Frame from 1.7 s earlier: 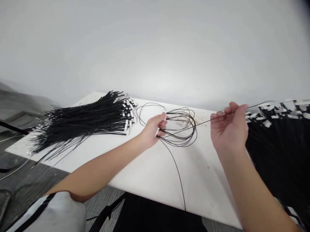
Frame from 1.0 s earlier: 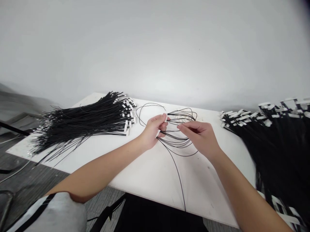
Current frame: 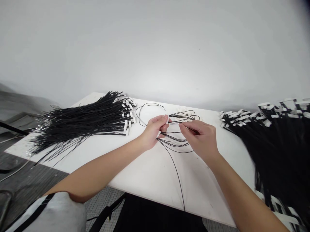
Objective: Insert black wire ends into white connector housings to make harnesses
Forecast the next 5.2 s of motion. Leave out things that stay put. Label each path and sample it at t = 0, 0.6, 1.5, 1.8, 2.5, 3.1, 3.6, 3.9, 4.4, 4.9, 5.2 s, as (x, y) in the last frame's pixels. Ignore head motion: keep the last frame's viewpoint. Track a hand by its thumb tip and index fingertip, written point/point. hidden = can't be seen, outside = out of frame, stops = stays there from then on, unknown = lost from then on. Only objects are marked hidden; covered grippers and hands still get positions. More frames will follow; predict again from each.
black wire harness with white connectors: (177, 132) (176, 133) (177, 133) (177, 133) (174, 117) (175, 123) (176, 127) (176, 128) (176, 128) (175, 131) (174, 133)
left hand: (168, 115)/(171, 122) (168, 116)/(171, 123) (171, 119)/(173, 126) (172, 119)/(173, 127) (158, 106)/(158, 111) (162, 109)/(163, 114) (164, 112)/(166, 118) (166, 113)/(168, 119) (166, 113)/(169, 120) (168, 115)/(170, 122) (170, 118)/(171, 126)
right hand: (183, 126)/(182, 130) (183, 128)/(180, 130) (180, 131)/(186, 140) (180, 132)/(183, 140) (170, 142)/(167, 146) (224, 105)/(220, 108) (193, 121)/(192, 118) (184, 127)/(184, 129) (182, 128)/(182, 131) (181, 129)/(181, 129) (179, 130)/(178, 131)

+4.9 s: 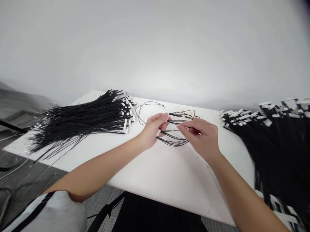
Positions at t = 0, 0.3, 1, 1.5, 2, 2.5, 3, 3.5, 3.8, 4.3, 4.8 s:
black wire harness with white connectors: (175, 130) (175, 132) (178, 132) (187, 130) (192, 119) (194, 120) (174, 125) hidden hidden outside hidden
left hand: (168, 113)/(170, 121) (170, 117)/(172, 125) (171, 117)/(171, 125) (170, 116)/(166, 121) (158, 104)/(157, 111) (157, 105)/(155, 110) (148, 97)/(145, 101) (165, 111)/(163, 114) (169, 114)/(167, 118) (169, 115)/(167, 122) (165, 120)/(167, 126)
right hand: (181, 128)/(181, 128) (179, 129)/(178, 130) (181, 125)/(185, 111) (231, 108)/(221, 111) (261, 102)/(240, 95) (269, 97)/(242, 90) (202, 114)/(196, 114) unknown

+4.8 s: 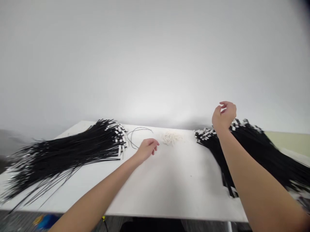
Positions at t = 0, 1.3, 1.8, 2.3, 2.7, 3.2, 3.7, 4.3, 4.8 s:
black wire bunch with white connector: hidden hidden hidden hidden hidden (90, 164) (92, 167) (119, 161) (149, 155)
left hand: (156, 143)/(158, 147) (123, 138)/(124, 134) (120, 150)/(123, 147) (127, 143)/(130, 138) (131, 137)/(130, 137) (121, 142)/(120, 140) (119, 161)/(121, 155) (153, 155)/(146, 156) (156, 154)/(148, 156)
right hand: (220, 108)/(219, 104) (163, 143)/(161, 141) (163, 143)/(160, 142) (163, 143)/(161, 142) (163, 143)/(160, 142) (163, 143)/(160, 142) (163, 144)/(160, 143) (155, 155)/(152, 152) (165, 151)/(160, 150)

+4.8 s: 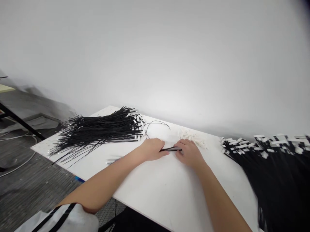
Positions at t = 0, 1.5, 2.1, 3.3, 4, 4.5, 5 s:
black wire bunch with white connector: (162, 151) (149, 144) (180, 173) (160, 156) (164, 168) (166, 175) (171, 178)
small white connector housing: hidden hidden hidden hidden hidden (196, 144) (188, 144)
left hand: (169, 153)/(161, 151) (162, 142)/(165, 143) (185, 148)/(183, 149) (170, 131)/(168, 133) (172, 137)/(172, 138) (171, 141)/(172, 142) (176, 139)/(176, 145)
right hand: (180, 151)/(175, 149) (188, 137)/(188, 142) (186, 133)/(185, 140) (182, 148)/(177, 144) (201, 142)/(197, 138) (200, 146)/(197, 146) (181, 147)/(179, 140)

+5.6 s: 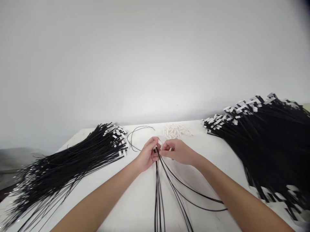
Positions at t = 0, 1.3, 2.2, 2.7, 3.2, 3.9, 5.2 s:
small white connector housing: (170, 149) (159, 142) (159, 141) (159, 141) (160, 143) (163, 146) (160, 143)
left hand: (158, 139)/(158, 142) (157, 138)/(159, 142) (157, 137)/(161, 140) (157, 138)/(161, 141) (160, 140)/(162, 143) stops
right hand: (161, 152)/(164, 154) (206, 113)/(202, 115) (174, 136)/(176, 140) (174, 136)/(175, 139) (172, 138)/(172, 140) (169, 141)/(170, 145) (168, 145)/(169, 150)

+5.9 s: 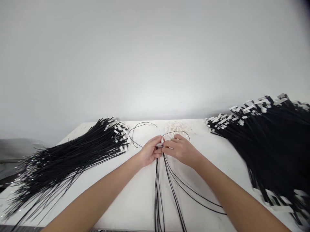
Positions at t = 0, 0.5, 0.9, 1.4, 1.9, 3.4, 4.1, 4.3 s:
right hand: (169, 145)/(166, 149) (170, 138)/(169, 142) (210, 111)/(206, 112) (179, 131)/(181, 133) (180, 137)/(184, 141) (178, 135)/(180, 139) (174, 136)/(172, 139) (173, 137)/(173, 139)

